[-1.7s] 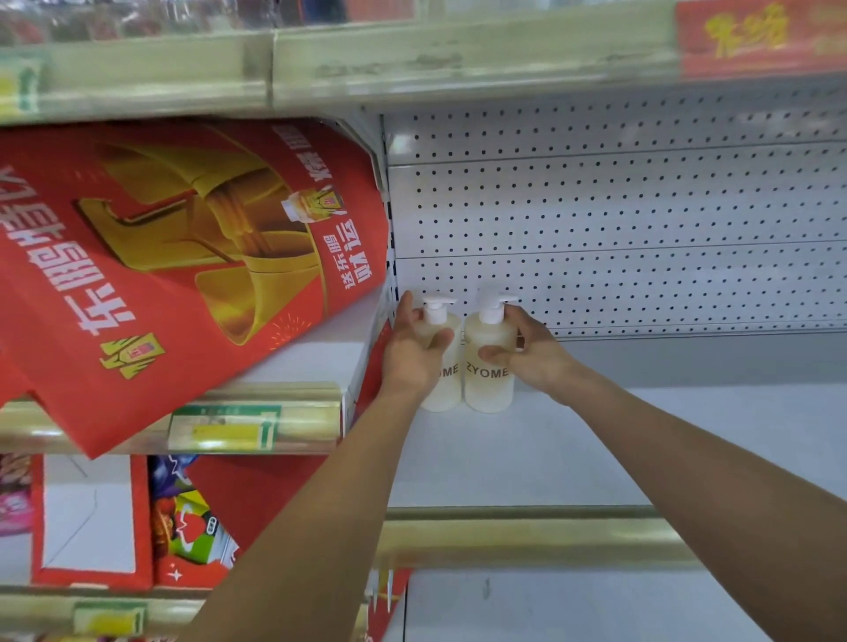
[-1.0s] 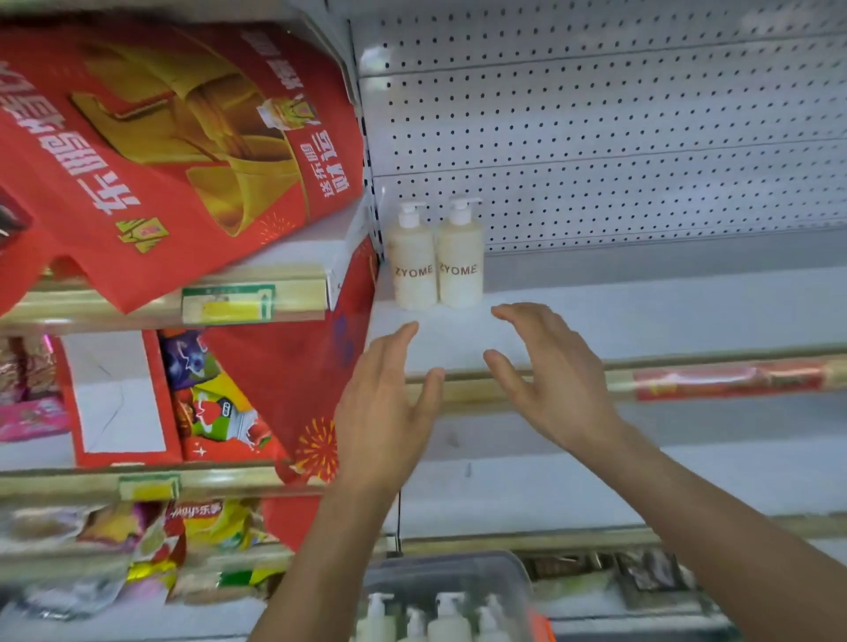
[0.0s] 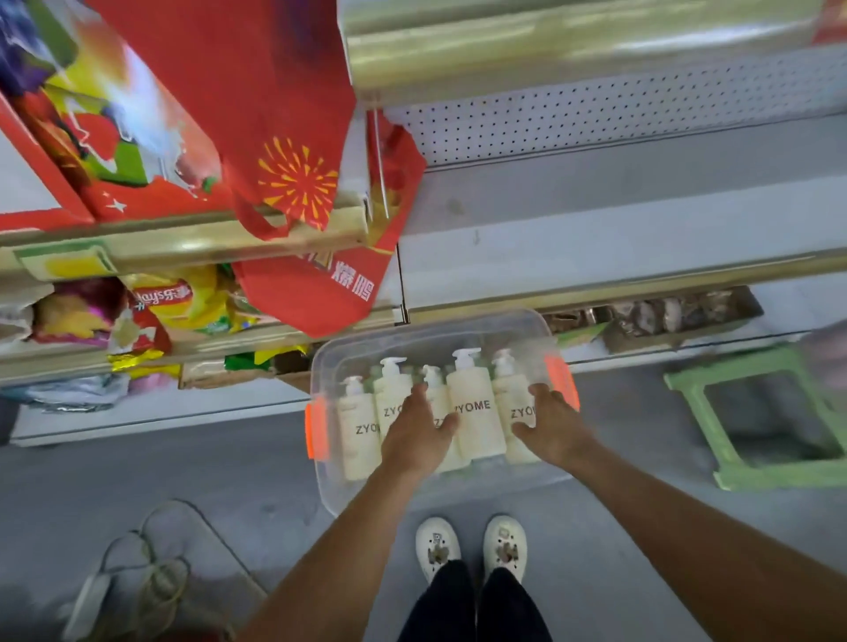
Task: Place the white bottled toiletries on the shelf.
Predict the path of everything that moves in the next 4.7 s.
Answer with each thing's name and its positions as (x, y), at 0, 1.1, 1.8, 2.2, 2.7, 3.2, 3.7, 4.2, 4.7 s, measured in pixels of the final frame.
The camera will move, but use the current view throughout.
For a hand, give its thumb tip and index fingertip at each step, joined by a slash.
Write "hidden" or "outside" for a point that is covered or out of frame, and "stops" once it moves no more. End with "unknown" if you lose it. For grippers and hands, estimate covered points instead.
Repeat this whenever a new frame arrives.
white ZYOME pump bottle: (516, 410) (514, 407) (572, 273) outside outside outside outside outside outside
white ZYOME pump bottle: (474, 409) (455, 414) (456, 304) (443, 141) outside outside outside outside outside
left hand: (458, 410)/(425, 379) (472, 393)/(450, 388) (509, 262)/(457, 236) (509, 23)/(424, 52) outside outside outside outside outside
right hand: (515, 424)/(532, 391) (502, 429)/(498, 416) (544, 353)/(562, 283) (583, 89)/(645, 4) outside outside outside outside outside

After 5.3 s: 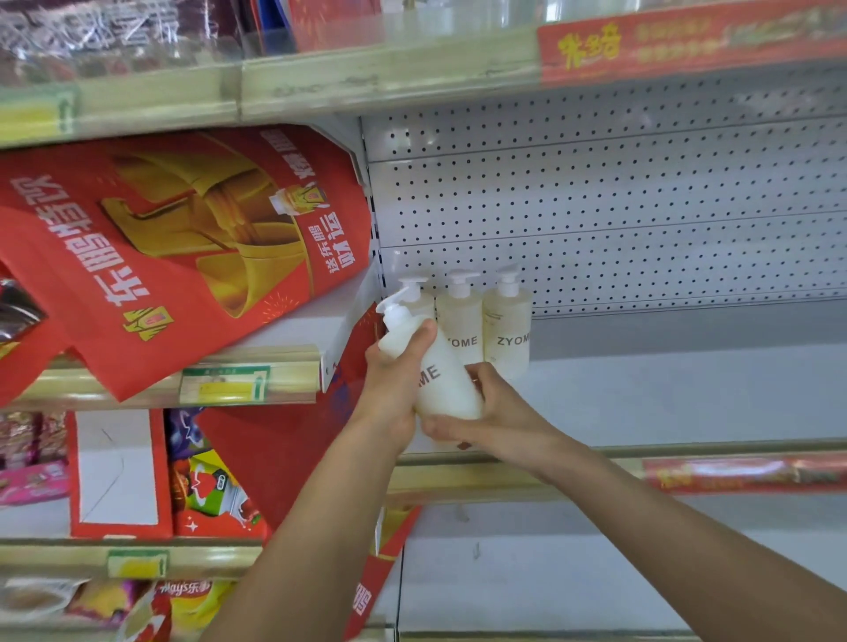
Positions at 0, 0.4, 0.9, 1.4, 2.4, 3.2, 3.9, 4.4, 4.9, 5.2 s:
white ZYOME pump bottle: (434, 372) (444, 385) (434, 382) (420, 364) (422, 351) stops
left hand: (438, 322)/(418, 334) (440, 311)/(436, 314) (396, 349)/(379, 319) (394, 447)/(387, 414) (343, 620)/(338, 574) outside outside outside outside outside
right hand: (420, 420)/(441, 380) (424, 421)/(424, 393) (400, 414)/(434, 368) (386, 395)/(423, 351) (411, 605)/(425, 554) outside outside outside outside outside

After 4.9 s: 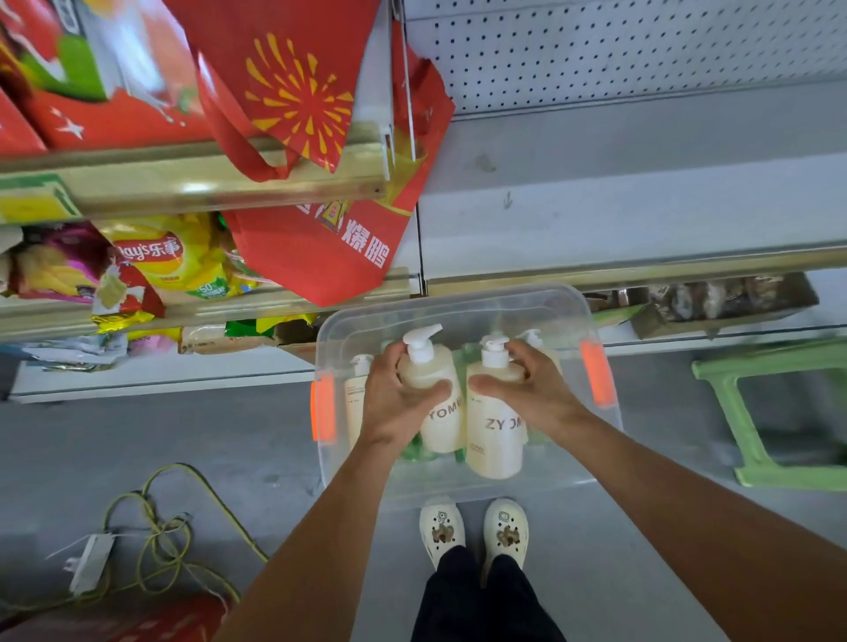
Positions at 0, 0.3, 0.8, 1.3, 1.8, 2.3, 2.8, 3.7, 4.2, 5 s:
white ZYOME pump bottle: (495, 416) (566, 398) (785, 223) hidden outside outside outside stops
white ZYOME pump bottle: (434, 397) (450, 388) (463, 305) outside outside outside outside outside outside outside
left hand: (455, 386)/(424, 346) (433, 340)/(427, 310) (581, 20)/(483, 49) unknown
right hand: (471, 383)/(485, 358) (523, 321)/(537, 307) outside unknown

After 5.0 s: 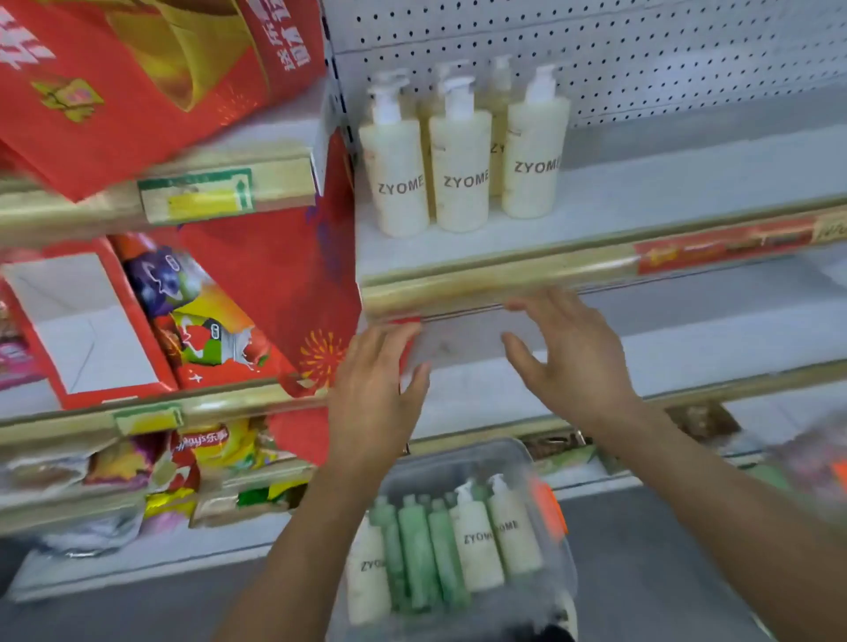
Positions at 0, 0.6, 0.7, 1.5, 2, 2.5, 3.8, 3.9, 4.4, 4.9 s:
white ZYOME pump bottle: (476, 541) (476, 541) (476, 541) (460, 536) (441, 489) (441, 348) (407, 192) (405, 202) stops
white ZYOME pump bottle: (368, 572) (368, 572) (363, 534) (383, 544) (372, 531) (339, 476) (374, 343) (378, 340) (470, 286) (485, 184)
left hand: (424, 364)/(416, 327) (387, 559)/(344, 541) (385, 565)/(345, 551) (416, 559)/(380, 544) (410, 514)/(397, 502) (395, 441)/(370, 408) (400, 323)/(371, 313) (406, 324)/(370, 311) (493, 263)/(449, 246) (435, 192)/(372, 108)
right hand: (510, 337)/(510, 308) (466, 542)/(490, 517) (465, 549)/(490, 527) (454, 556)/(490, 523) (430, 508)/(448, 475) (415, 369)/(447, 325) (383, 221)/(430, 168) (389, 207)/(431, 166) (428, 221)/(441, 211) (448, 137)/(482, 108)

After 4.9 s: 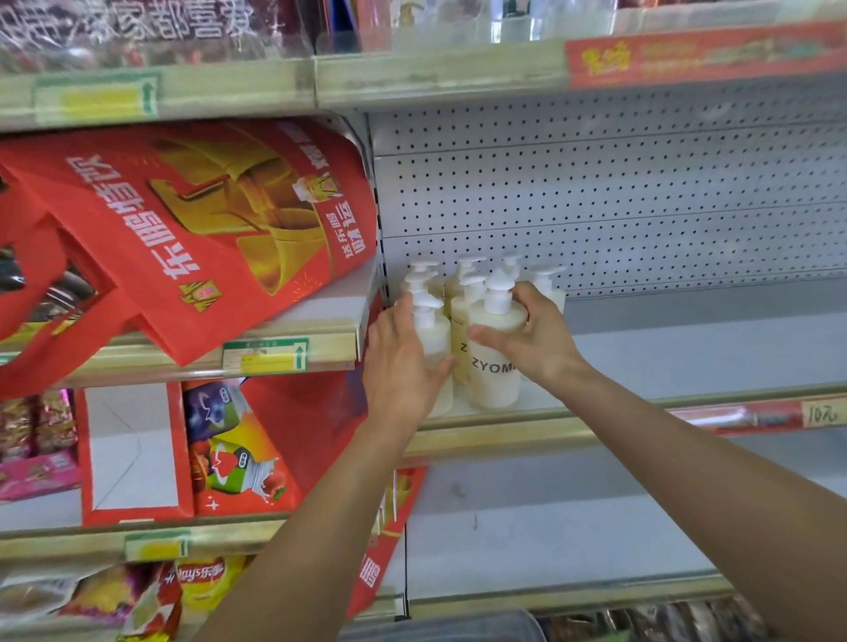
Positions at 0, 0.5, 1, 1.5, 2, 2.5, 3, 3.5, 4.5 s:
white ZYOME pump bottle: outside outside outside outside outside outside outside outside (596, 354)
left hand: (452, 359)/(407, 296) (439, 361)/(401, 292) (449, 447)/(429, 398) outside outside outside outside outside (522, 357)/(511, 288)
right hand: (464, 327)/(492, 303) (475, 333)/(500, 300) (516, 425)/(513, 395) outside outside outside outside outside (578, 362)/(603, 322)

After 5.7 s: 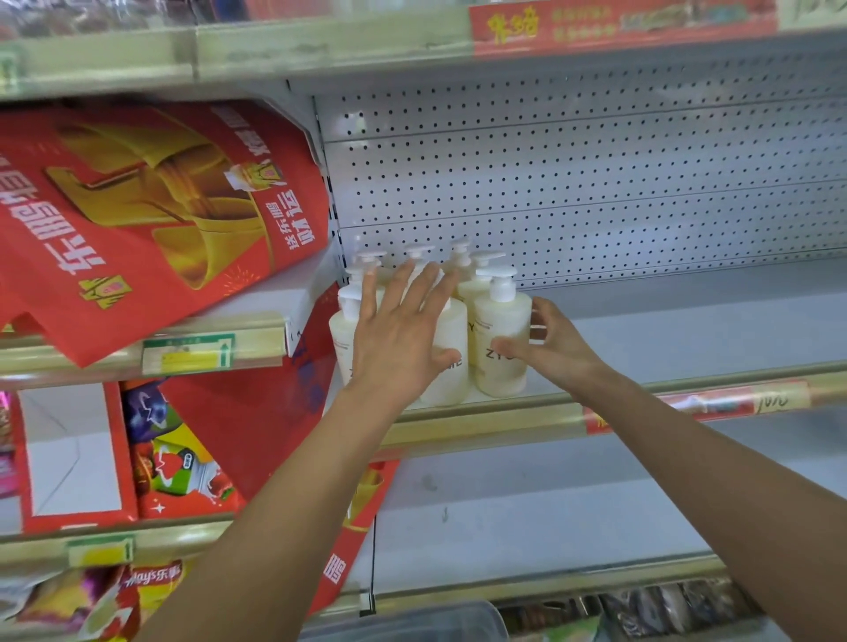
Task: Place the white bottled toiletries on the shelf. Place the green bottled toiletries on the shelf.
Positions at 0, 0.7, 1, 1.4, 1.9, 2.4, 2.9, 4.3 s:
green capped toiletry bottle: outside outside outside outside outside outside (353, 604) (515, 324)
green capped toiletry bottle: outside outside outside outside outside outside (405, 627) (557, 289)
left hand: (459, 347)/(451, 263) (375, 614)/(380, 550) outside outside outside outside (384, 634)/(367, 572) (559, 343)/(510, 301)
right hand: (493, 344)/(515, 303) (434, 573)/(441, 526) outside outside outside outside outside/(414, 584) (538, 310)/(551, 288)

